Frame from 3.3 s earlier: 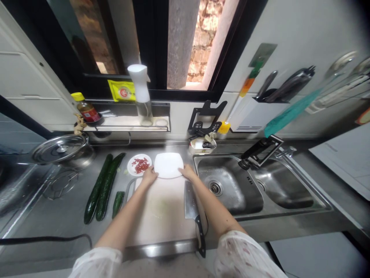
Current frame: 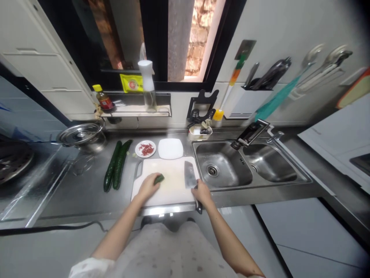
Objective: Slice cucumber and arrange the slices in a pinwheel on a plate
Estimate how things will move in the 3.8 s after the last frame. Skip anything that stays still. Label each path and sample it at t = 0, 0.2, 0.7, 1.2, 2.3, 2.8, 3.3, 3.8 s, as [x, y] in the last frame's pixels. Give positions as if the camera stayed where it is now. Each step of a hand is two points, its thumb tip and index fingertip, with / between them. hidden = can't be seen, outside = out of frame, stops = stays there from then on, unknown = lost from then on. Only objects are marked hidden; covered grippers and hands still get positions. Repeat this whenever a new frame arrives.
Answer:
black-handled cleaver: [190, 178] [190, 178] [184, 176] [168, 175] [166, 174] [168, 180] [167, 178] [163, 172]
right hand: [194, 189]/[196, 183] [193, 189]/[195, 185] [187, 183]/[187, 183] [174, 185]/[174, 184] [172, 185]/[172, 184] [175, 190]/[175, 190] [175, 189]/[174, 188] [170, 182]/[170, 181]

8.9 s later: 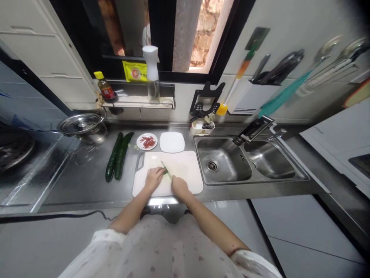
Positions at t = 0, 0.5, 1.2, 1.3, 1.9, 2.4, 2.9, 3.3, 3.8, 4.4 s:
short cucumber piece: [163, 171] [163, 172] [163, 172] [163, 172] [161, 176] [158, 178] stops
black-handled cleaver: [167, 171] [167, 171] [165, 167] [165, 167] [168, 170] [168, 170] [172, 174] [175, 173] stops
thin cucumber slice: hidden hidden hidden hidden hidden [170, 167] [168, 169] [159, 161] [151, 156] [149, 154]
left hand: [162, 173]/[165, 170] [162, 173]/[166, 170] [164, 174]/[167, 170] [164, 174]/[167, 170] [163, 178]/[164, 173] [155, 171]/[154, 168] [169, 168]/[169, 167] [158, 161]/[158, 161] [150, 155]/[150, 156] [148, 155]/[148, 154]
right hand: [175, 181]/[173, 180] [176, 181]/[173, 180] [173, 176]/[170, 175] [173, 177]/[171, 176] [177, 180]/[176, 179] [181, 175]/[179, 171] [180, 177]/[178, 170] [188, 180]/[187, 173] stops

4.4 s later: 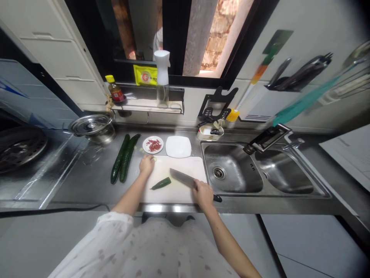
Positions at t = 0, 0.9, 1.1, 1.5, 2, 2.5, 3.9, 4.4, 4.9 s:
short cucumber piece: [162, 184] [164, 183] [165, 181] [165, 179] stops
black-handled cleaver: [183, 178] [178, 176] [174, 174] [172, 175] [169, 175] stops
left hand: [153, 159]/[153, 157] [161, 180]/[163, 179] [167, 185]/[169, 180] [166, 182]/[168, 177] stops
right hand: [196, 188]/[194, 180] [188, 185]/[187, 183] [184, 185]/[182, 184] [180, 186]/[180, 187] [177, 186]/[177, 186] [177, 187]/[176, 185] stops

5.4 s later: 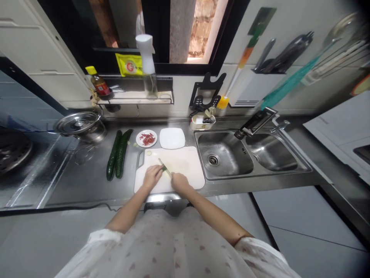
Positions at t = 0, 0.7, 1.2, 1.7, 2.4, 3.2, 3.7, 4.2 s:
black-handled cleaver: [165, 168] [164, 165] [164, 166] [165, 167] [163, 165] [166, 170] [169, 173] [171, 176]
right hand: [175, 178]/[172, 178] [173, 176]/[171, 175] [173, 177]/[171, 176] [174, 179]/[171, 178] [172, 176]/[170, 175] [175, 182]/[173, 180] [178, 185]/[176, 184] [180, 186]/[178, 186]

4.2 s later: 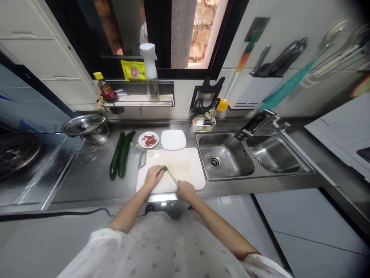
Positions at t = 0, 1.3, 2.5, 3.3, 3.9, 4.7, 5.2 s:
black-handled cleaver: [172, 176] [176, 171] [179, 170] [179, 170] [178, 167] [169, 165] [168, 165]
thin cucumber slice: hidden [170, 166] [154, 155] stops
left hand: [163, 171]/[165, 167] [167, 166]/[167, 161] [154, 155]/[153, 155] [151, 152]/[151, 153] [154, 162]/[153, 162] [160, 170]/[161, 168] [162, 171]/[165, 167]
right hand: [181, 186]/[178, 186] [186, 178]/[184, 170] [193, 178]/[191, 171] [193, 178]/[191, 172] [190, 174]/[189, 173] [179, 174]/[179, 176] [175, 174]/[175, 176]

